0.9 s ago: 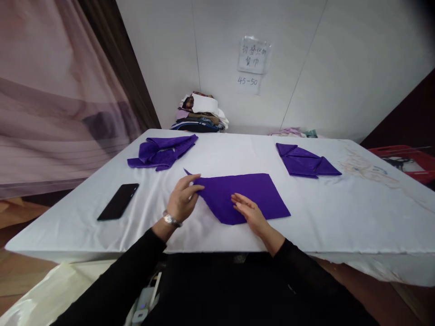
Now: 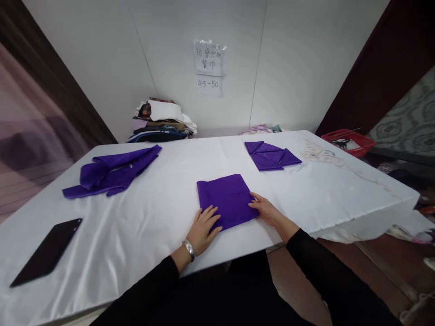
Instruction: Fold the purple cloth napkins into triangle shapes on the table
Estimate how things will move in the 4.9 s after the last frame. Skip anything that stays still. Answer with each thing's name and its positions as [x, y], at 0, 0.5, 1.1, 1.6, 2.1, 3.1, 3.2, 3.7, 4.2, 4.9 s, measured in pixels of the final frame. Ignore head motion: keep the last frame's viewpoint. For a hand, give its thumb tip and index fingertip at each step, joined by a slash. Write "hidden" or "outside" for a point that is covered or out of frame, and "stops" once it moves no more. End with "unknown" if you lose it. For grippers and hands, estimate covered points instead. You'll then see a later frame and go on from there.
left hand: [220, 226]/[221, 216] [225, 225]/[223, 210] [223, 213]/[220, 200] [218, 195]/[211, 187] [218, 193]/[210, 183] [224, 198]/[216, 187] unknown
right hand: [249, 203]/[247, 192] [251, 197]/[251, 184] [244, 183]/[245, 172] [242, 179]/[242, 168] [243, 179]/[242, 169] [226, 184]/[229, 175] [230, 181]/[234, 173] [222, 209]/[226, 193] [245, 214]/[244, 199] unknown

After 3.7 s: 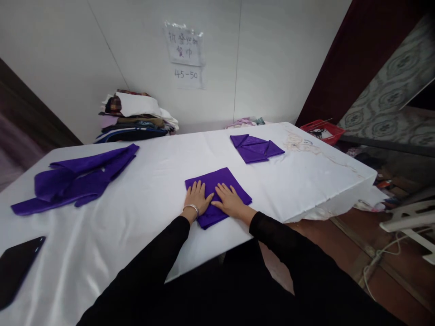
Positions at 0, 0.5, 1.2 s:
left hand: [211, 194]/[204, 184] [209, 199]/[205, 188] [210, 227]/[213, 223]
right hand: [212, 205]/[214, 189] [234, 208]/[233, 193] unknown

